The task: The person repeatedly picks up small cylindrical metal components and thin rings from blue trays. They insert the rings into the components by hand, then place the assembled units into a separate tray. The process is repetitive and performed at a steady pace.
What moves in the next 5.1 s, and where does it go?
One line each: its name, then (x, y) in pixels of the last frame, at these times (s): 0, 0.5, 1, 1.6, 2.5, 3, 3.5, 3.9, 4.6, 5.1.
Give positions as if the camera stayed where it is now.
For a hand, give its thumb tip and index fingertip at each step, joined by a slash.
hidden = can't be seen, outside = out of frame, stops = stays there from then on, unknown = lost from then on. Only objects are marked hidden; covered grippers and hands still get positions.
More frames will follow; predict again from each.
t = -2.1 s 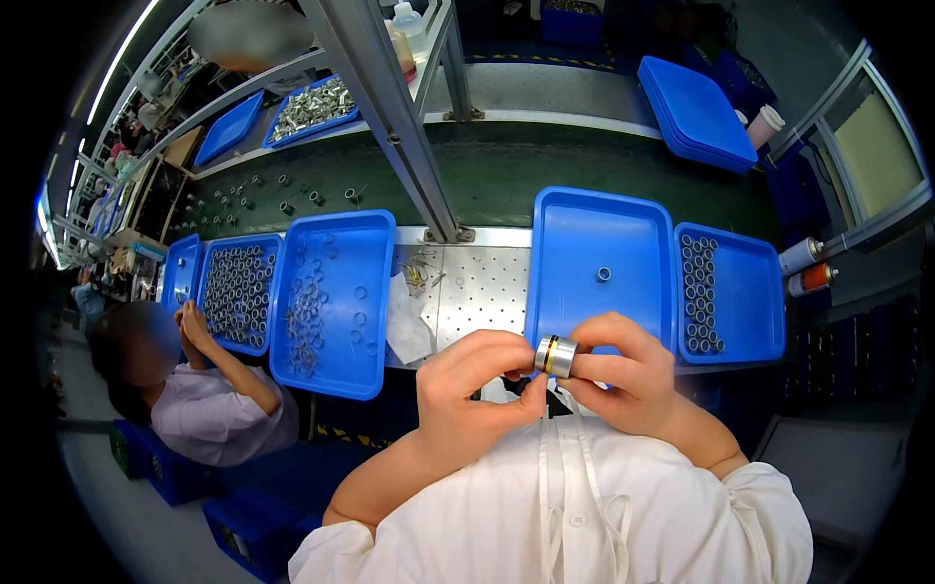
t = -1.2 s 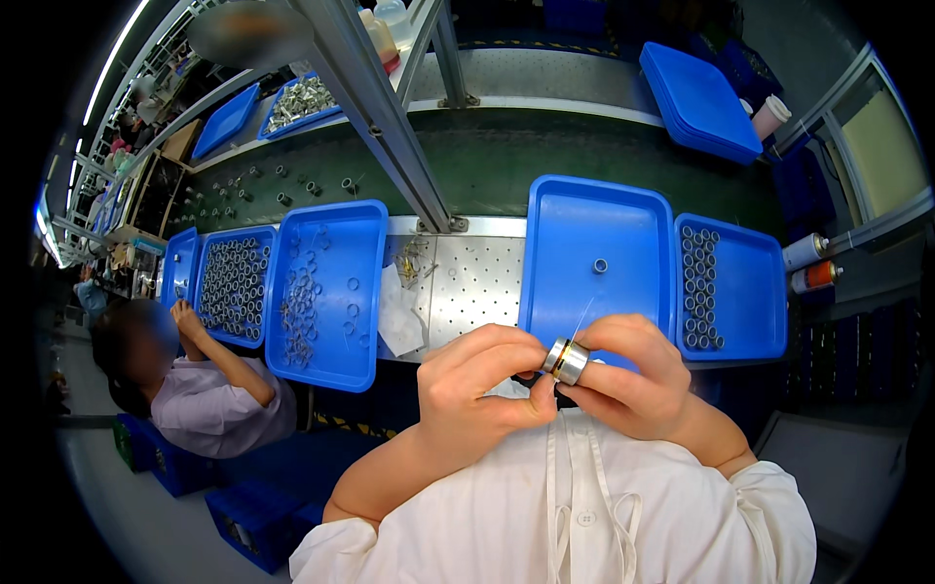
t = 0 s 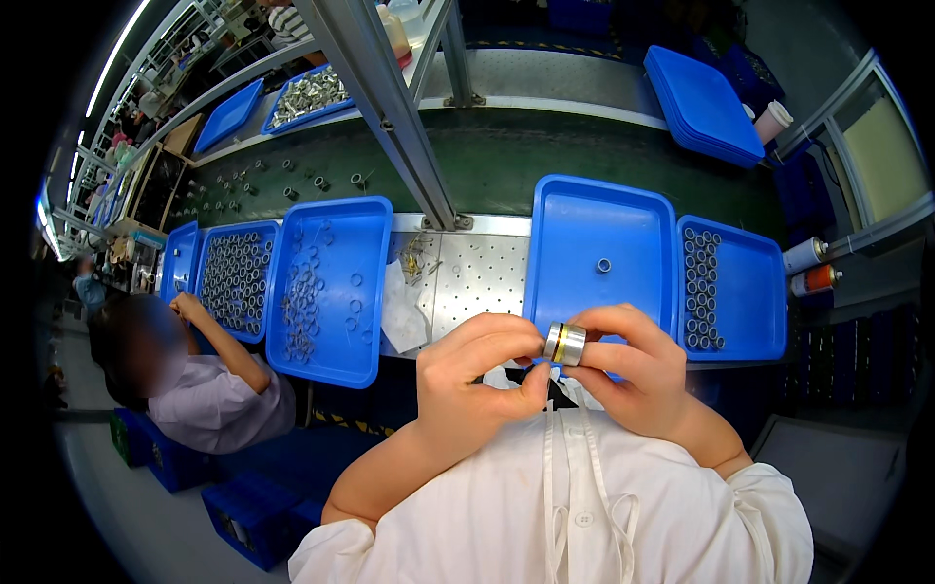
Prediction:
metal cylinder with brass band and thin wire: (564, 345) (560, 342) (561, 331) (565, 329) (559, 326) (563, 322) (563, 328) (561, 333) (569, 331) (584, 333)
left hand: (541, 363)/(538, 346) (539, 358)/(533, 344) (540, 347)/(538, 334) (542, 341)/(539, 329) (539, 341)/(537, 323) (538, 339)/(535, 324) (539, 340)/(538, 327) (540, 345)/(539, 332) (543, 344)/(544, 328) (560, 350)/(558, 334)
right hand: (565, 372)/(572, 352) (563, 376)/(571, 352) (564, 362)/(573, 341) (566, 361)/(570, 336) (566, 353)/(564, 331) (567, 352)/(571, 327) (565, 360)/(574, 334) (567, 360)/(570, 336) (572, 362)/(581, 336) (585, 354)/(583, 337)

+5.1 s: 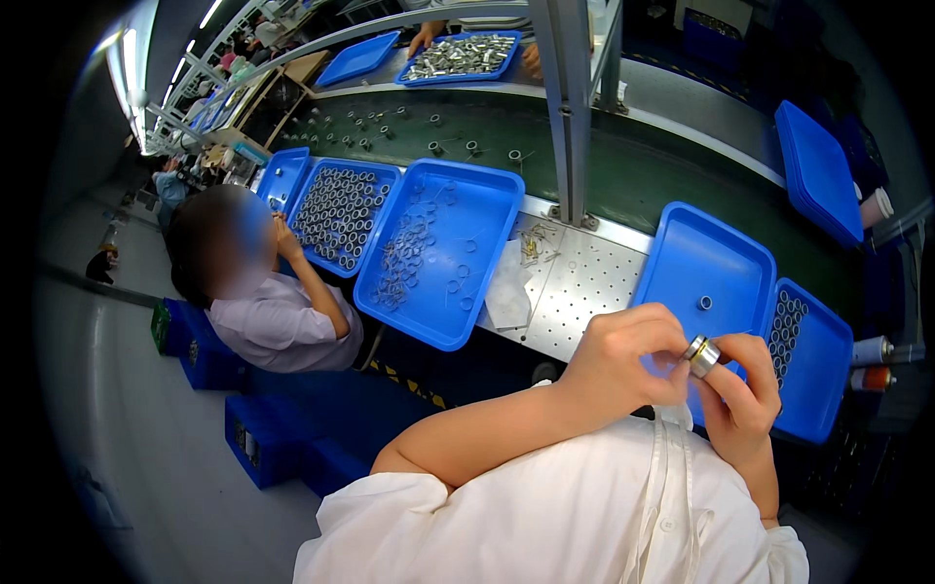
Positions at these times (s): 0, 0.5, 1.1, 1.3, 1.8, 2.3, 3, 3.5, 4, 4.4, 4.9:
metal cylinder with brass band and thin wire: (701, 356) (701, 354) (688, 354) (683, 355) (682, 353) (685, 352) (681, 360) (681, 362) (690, 360) (691, 379) (675, 411)
left hand: (676, 366)/(682, 350) (673, 366)/(678, 352) (666, 364)/(672, 347) (662, 364)/(667, 350) (664, 359)/(667, 346) (662, 363)/(669, 347) (654, 371)/(665, 357) (654, 373)/(667, 359) (658, 369)/(673, 356) (667, 398)/(683, 356) (660, 428)/(685, 385)
right hand: (693, 376)/(701, 359) (688, 377)/(699, 358) (682, 381)/(696, 361) (686, 382)/(693, 360) (681, 377)/(695, 362) (682, 381)/(695, 360) (684, 387)/(693, 367) (684, 389)/(695, 371) (679, 386)/(698, 367) (689, 396)/(703, 382) (673, 428)/(687, 414)

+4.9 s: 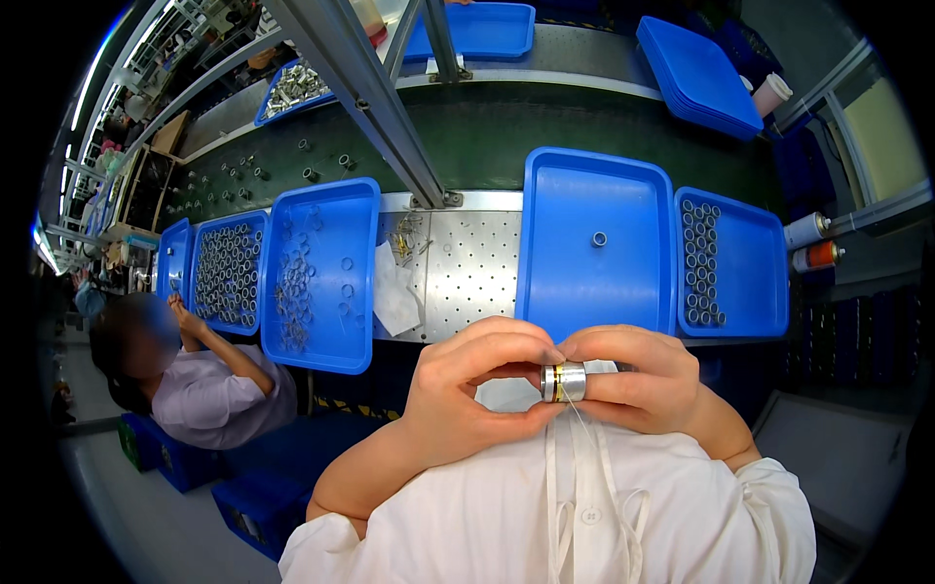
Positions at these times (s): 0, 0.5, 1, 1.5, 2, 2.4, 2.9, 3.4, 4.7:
metal cylinder with brass band and thin wire: (562, 383) (563, 412) (563, 405) (563, 401) (561, 398) (556, 372) (559, 360) (560, 364) (558, 355)
left hand: (552, 404)/(560, 354) (553, 433)/(553, 388) (551, 428)/(553, 380) (556, 425)/(558, 376) (550, 419)/(550, 375) (545, 389)/(533, 351) (533, 386)/(540, 362) (534, 383)/(533, 370) (535, 374)/(535, 359)
right hand: (572, 398)/(577, 383) (574, 427)/(573, 412) (573, 422)/(574, 407) (571, 422)/(573, 403) (573, 417)/(573, 399) (565, 398)/(568, 381) (567, 387)/(573, 373) (567, 393)/(575, 382) (565, 384)/(569, 363)

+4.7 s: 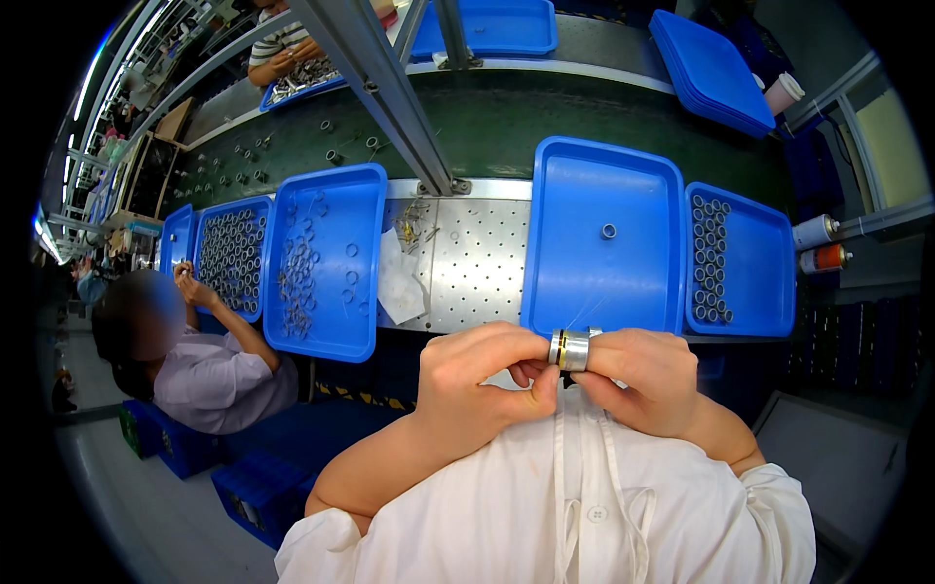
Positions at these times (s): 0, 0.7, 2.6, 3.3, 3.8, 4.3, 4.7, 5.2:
metal cylinder with brass band and thin wire: (568, 349) (573, 344) (386, 385) (382, 386) (366, 378) (445, 338) (490, 359) (481, 381)
small silver metal sleeve: hidden hidden (448, 139) hidden hidden (743, 277) (730, 242) (717, 222)
small silver metal sleeve: (373, 145) (373, 145) (373, 145) (373, 145) (323, 82) hidden hidden hidden
left hand: (545, 368)/(545, 352) (546, 369)/(553, 346) (387, 399)/(379, 376) (380, 395)/(374, 377) (364, 382)/(364, 366) (440, 338)/(443, 322) (490, 369)/(489, 344) (481, 388)/(472, 360)
right hand: (574, 378)/(580, 358) (574, 369)/(582, 350) (481, 149)/(482, 143) (416, 134)/(407, 134) (460, 121)/(456, 118) (738, 287)/(743, 280) (731, 250)/(730, 245) (718, 231)/(716, 228)

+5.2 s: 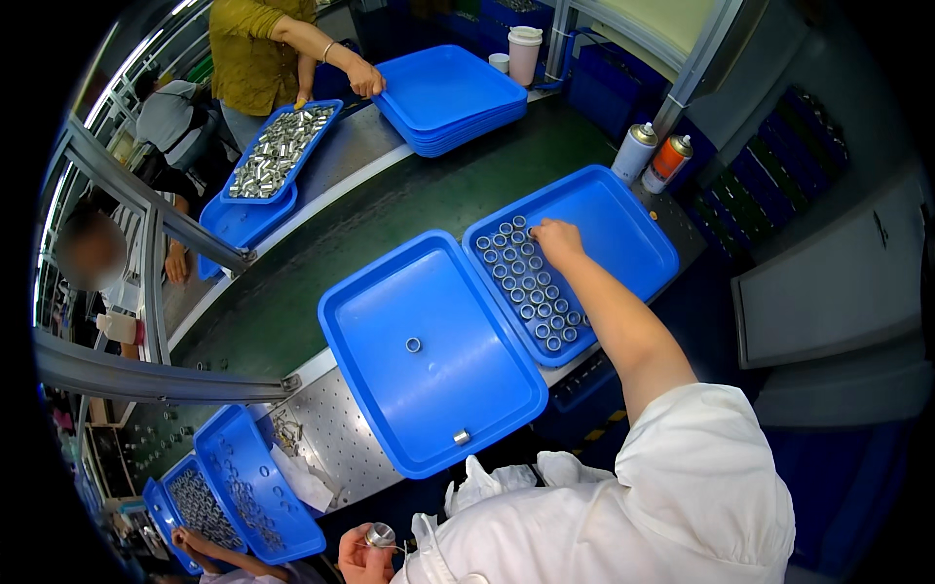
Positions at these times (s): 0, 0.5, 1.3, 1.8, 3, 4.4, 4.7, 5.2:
metal cylinder with brass band and thin wire: (380, 537) (382, 534) (381, 536) (341, 571) (347, 583) (390, 515) (402, 516) (409, 511)
small silver metal sleeve: (221, 390) (221, 390) (221, 390) (221, 390) hidden (553, 263) stops
small silver metal sleeve: (151, 470) (151, 470) (151, 470) (151, 470) (187, 445) (576, 254) (570, 244) (572, 270)
left hand: (380, 544)/(365, 524) (384, 542)/(370, 520) (385, 550)/(367, 532) (346, 580)/(334, 568) outside/(346, 580) (380, 520)/(371, 501) (390, 521)/(381, 505) (399, 517)/(388, 499)
right hand: (539, 239)/(535, 237) (541, 242)/(539, 233) (463, 260)/(458, 254) (239, 404)/(235, 399) (200, 426)/(200, 422) (553, 271)/(554, 265) (549, 268)/(550, 260) (561, 278)/(558, 269)

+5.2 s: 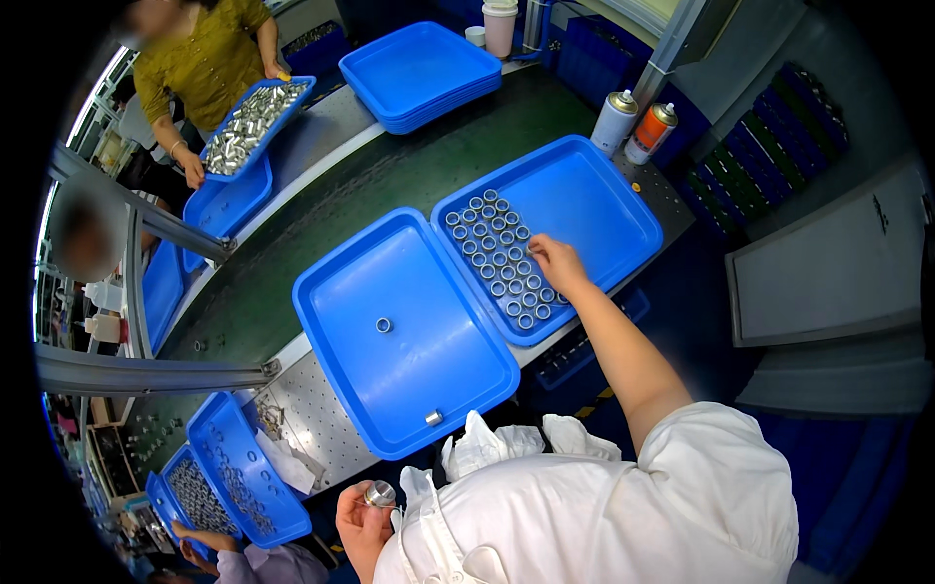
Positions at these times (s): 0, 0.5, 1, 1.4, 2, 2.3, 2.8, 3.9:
metal cylinder with brass band and thin wire: (380, 495) (395, 483) (329, 502) (273, 533) (279, 542) (287, 534) (285, 529) (304, 545)
left hand: (370, 501)/(359, 484) (395, 497)/(378, 474) (338, 523)/(310, 502) (287, 549)/(268, 543) (295, 558)/(261, 537) (299, 553)/(274, 539) (294, 547)/(282, 535) (314, 560)/(298, 553)
right hand: (536, 253)/(532, 245) (496, 279)/(493, 275) (349, 507)/(336, 496) (293, 539)/(277, 534) (298, 551)/(277, 545) (305, 544)/(289, 538) (308, 535)/(286, 535) (324, 552)/(303, 551)

